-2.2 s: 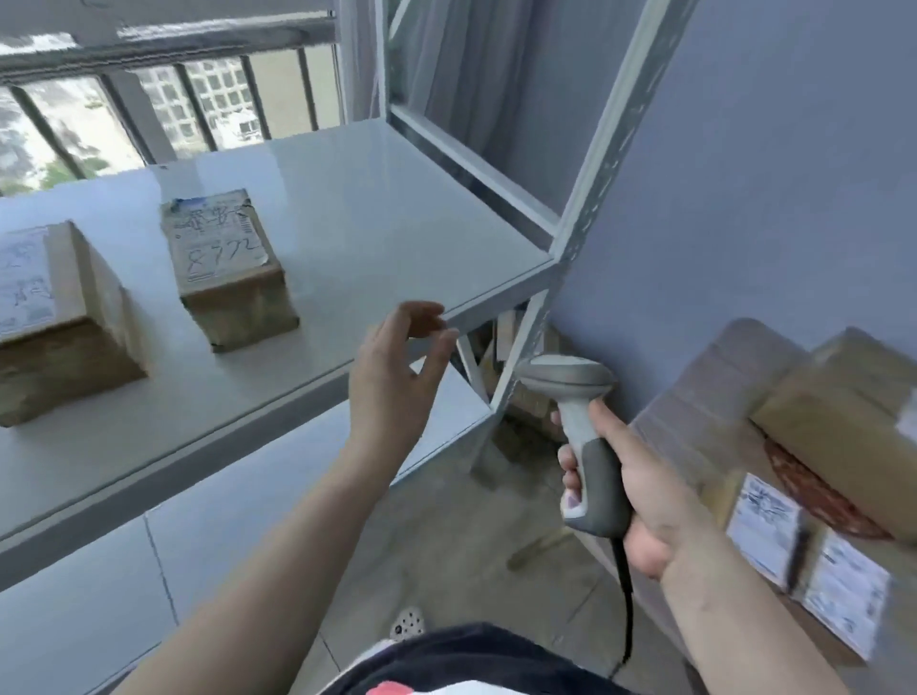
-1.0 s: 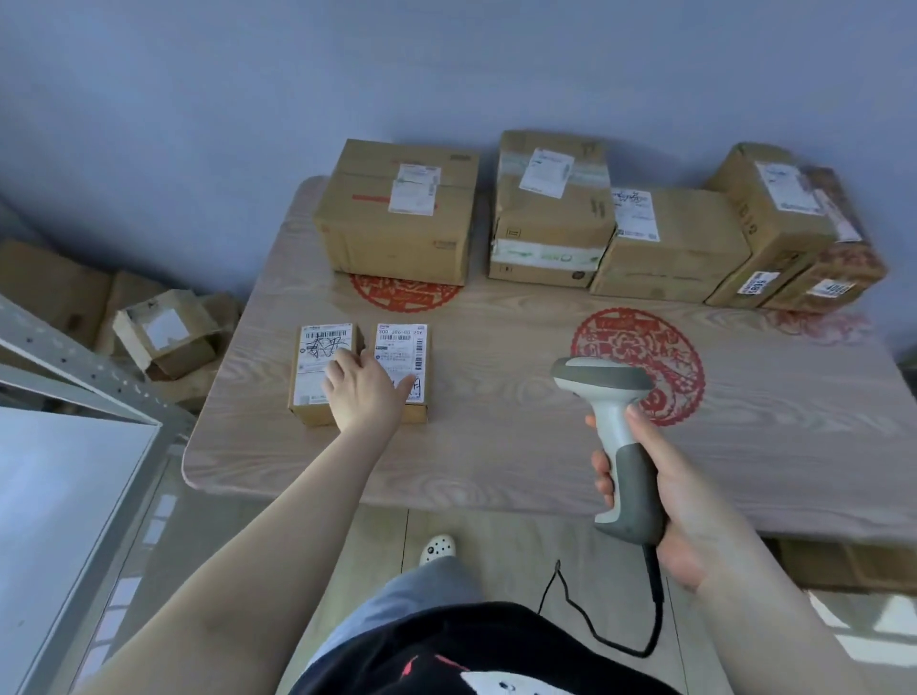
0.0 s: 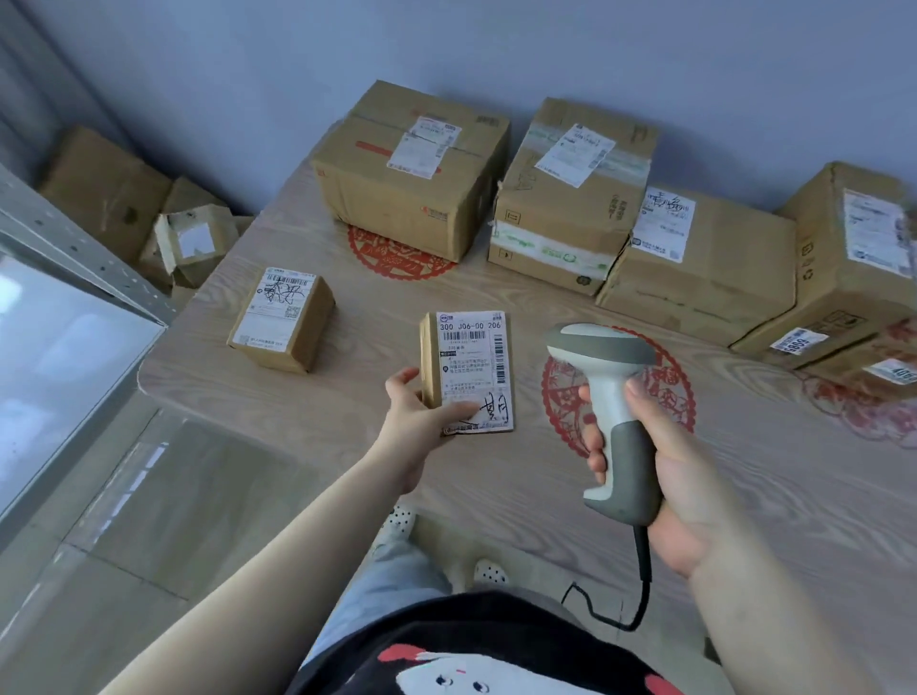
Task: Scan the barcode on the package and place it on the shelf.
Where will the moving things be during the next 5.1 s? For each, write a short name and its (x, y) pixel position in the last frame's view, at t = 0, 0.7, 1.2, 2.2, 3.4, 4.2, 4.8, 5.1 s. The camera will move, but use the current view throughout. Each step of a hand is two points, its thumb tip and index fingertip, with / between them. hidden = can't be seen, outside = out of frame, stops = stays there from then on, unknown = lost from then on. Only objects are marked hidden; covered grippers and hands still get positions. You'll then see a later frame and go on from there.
grey handheld barcode scanner: (616, 416) (590, 472) (593, 480) (536, 528) (5, 561) outside outside outside
small cardboard box with white barcode label: (467, 371) (464, 395) (443, 397) (419, 424) outside outside outside outside
left hand: (474, 408)/(420, 373) (489, 447)/(427, 417) (465, 445)/(403, 426) (445, 471)/(382, 453) outside outside outside outside
right hand: (622, 380)/(574, 402) (591, 457)/(549, 464) (602, 455)/(540, 458) (531, 504)/(488, 515) outside outside outside outside

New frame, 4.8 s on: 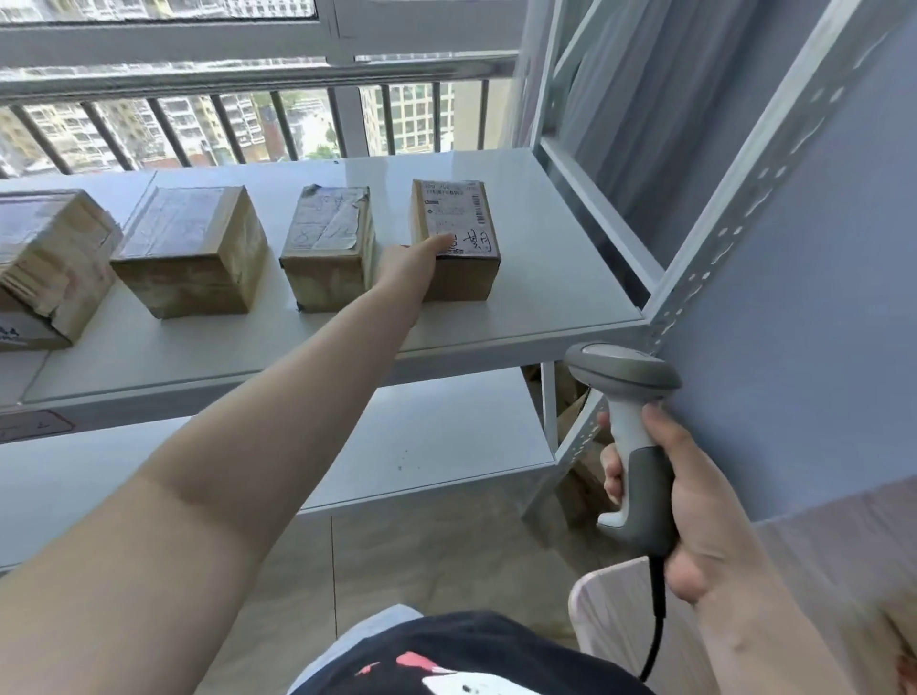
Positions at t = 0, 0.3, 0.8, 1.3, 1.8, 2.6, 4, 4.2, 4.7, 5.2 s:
grey handheld barcode scanner: (633, 437) (610, 419) (604, 422) (607, 431) (607, 447) outside hidden hidden hidden hidden
left hand: (453, 232)/(434, 244) (446, 220)/(405, 211) (469, 250)/(430, 205) (364, 248)/(330, 219) (375, 235)/(329, 211) (659, 670)/(615, 611) outside outside outside outside
right hand: (642, 406)/(593, 418) (618, 383)/(574, 399) (612, 387)/(568, 403) (617, 396)/(570, 410) (612, 409)/(568, 424) outside unknown

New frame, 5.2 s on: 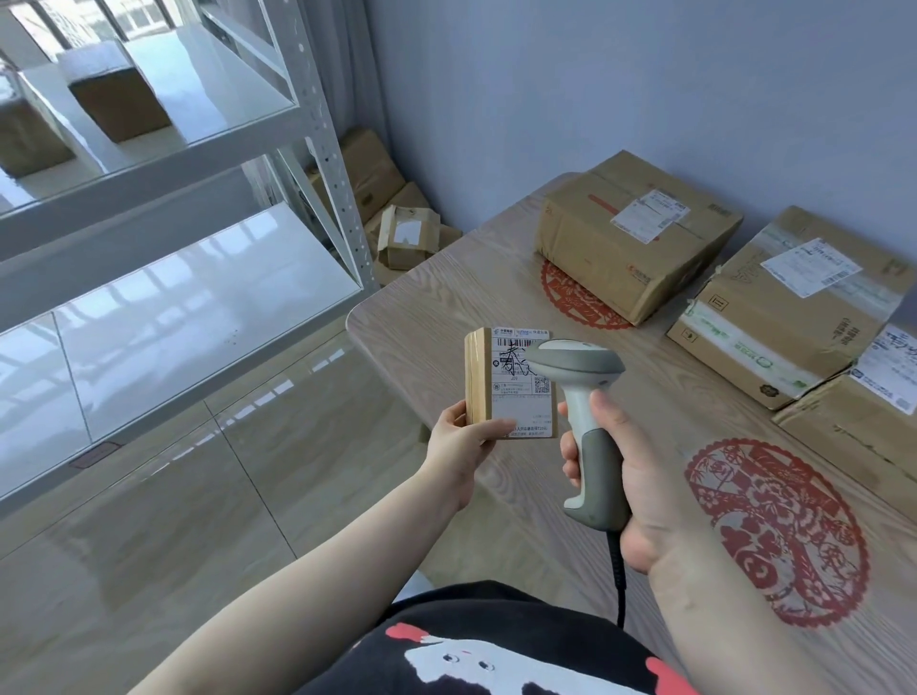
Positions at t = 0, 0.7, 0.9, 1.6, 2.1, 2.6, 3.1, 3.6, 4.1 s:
grey handheld barcode scanner: (587, 426) (409, 373) (339, 333) (248, 123) (243, 64) (239, 77) (230, 80) (205, 85) (195, 95)
small cardboard box with scribbled label: (510, 383) (281, 363) (220, 340) (160, 90) (189, 47) (198, 53) stops
left hand: (514, 427)/(496, 402) (303, 403)/(286, 404) (242, 373)/(228, 379) (167, 114)/(170, 141) (178, 22)/(173, 75) (198, 45)/(164, 23) (150, 47)/outside (127, 81)/(96, 40) (42, 111)/outside
right hand: (593, 392)/(557, 413) (400, 346)/(386, 372) (329, 306)/(321, 336) (237, 90)/(233, 126) (238, 36)/(224, 64) (230, 48)/(223, 81) (219, 48)/(216, 83) (192, 54)/(190, 92) (179, 65)/(179, 103)

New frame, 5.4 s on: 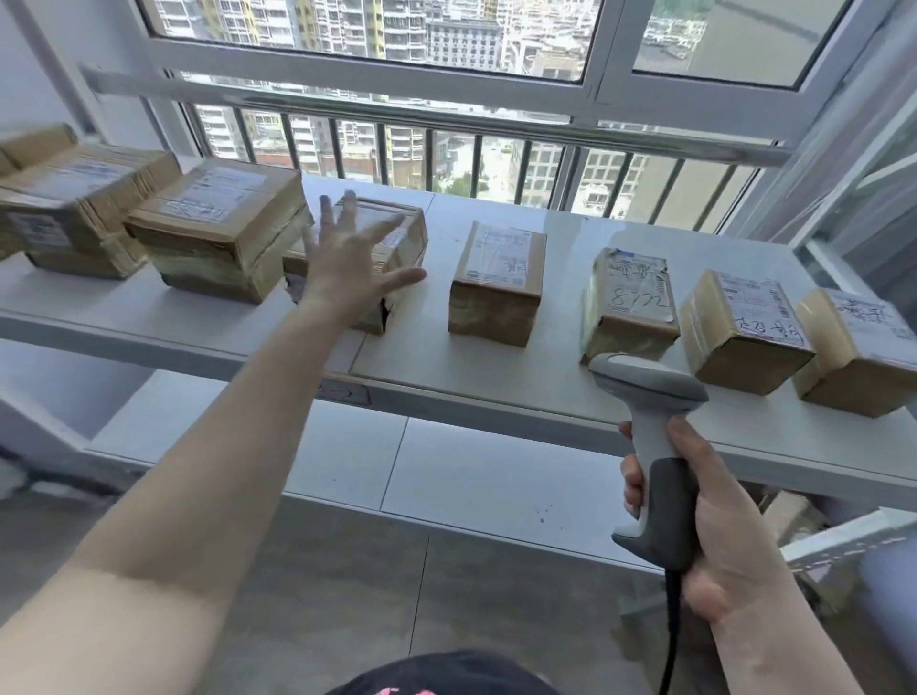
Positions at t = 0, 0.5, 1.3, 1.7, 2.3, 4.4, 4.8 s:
grey handheld barcode scanner: (656, 453) (583, 442) (712, 641) outside hidden hidden hidden
left hand: (422, 267)/(397, 210) (402, 283)/(380, 240) (593, 442)/(597, 436) outside unknown
right hand: (673, 417)/(617, 427) (597, 404)/(549, 419) (732, 598)/(670, 591) outside unknown

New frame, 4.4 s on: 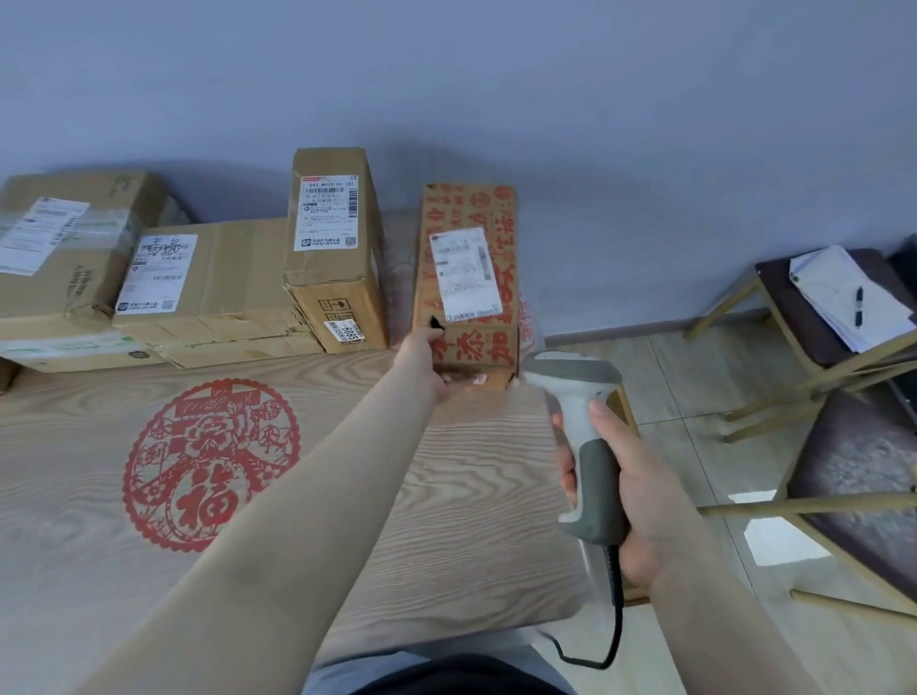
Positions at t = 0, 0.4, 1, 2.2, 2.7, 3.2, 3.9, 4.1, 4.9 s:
grey handheld barcode scanner: (585, 440) (586, 465) (496, 498) outside outside (499, 679) outside outside outside
long cardboard box with red printed characters: (467, 279) (385, 463) (330, 507) outside outside outside outside outside outside
left hand: (451, 334)/(451, 343) (376, 505)/(376, 516) (376, 510)/(359, 517) (264, 617)/(278, 601) (278, 688)/(258, 665) (341, 693)/(320, 648) (362, 670)/(343, 654) outside/(307, 682) outside
right hand: (588, 403)/(548, 427) (592, 421)/(543, 440) (489, 460)/(456, 478) (362, 660)/(353, 656) outside (475, 645)/(442, 655) (464, 686)/(432, 677) outside outside

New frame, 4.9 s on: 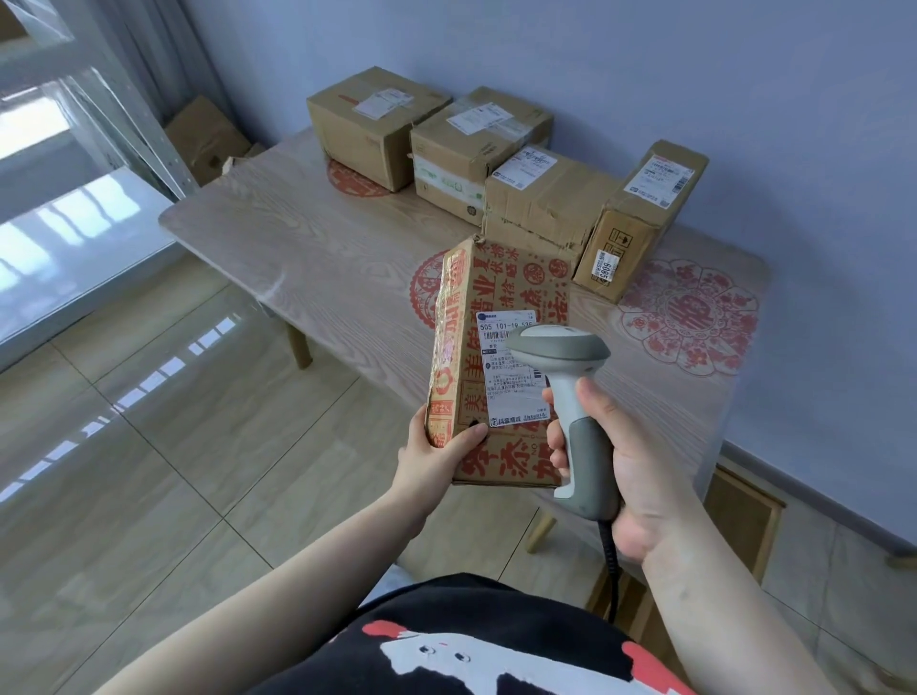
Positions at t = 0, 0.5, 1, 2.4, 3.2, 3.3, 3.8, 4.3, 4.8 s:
grey handheld barcode scanner: (573, 413) (473, 379) (200, 276) outside outside outside outside outside outside
long cardboard box with red printed characters: (496, 364) (370, 338) (93, 284) outside outside outside outside outside outside
left hand: (491, 423)/(441, 402) (363, 401)/(335, 400) (86, 339)/(78, 354) outside outside outside outside outside outside
right hand: (580, 378)/(539, 398) (470, 350)/(448, 375) (177, 242)/(186, 285) outside outside outside outside outside outside

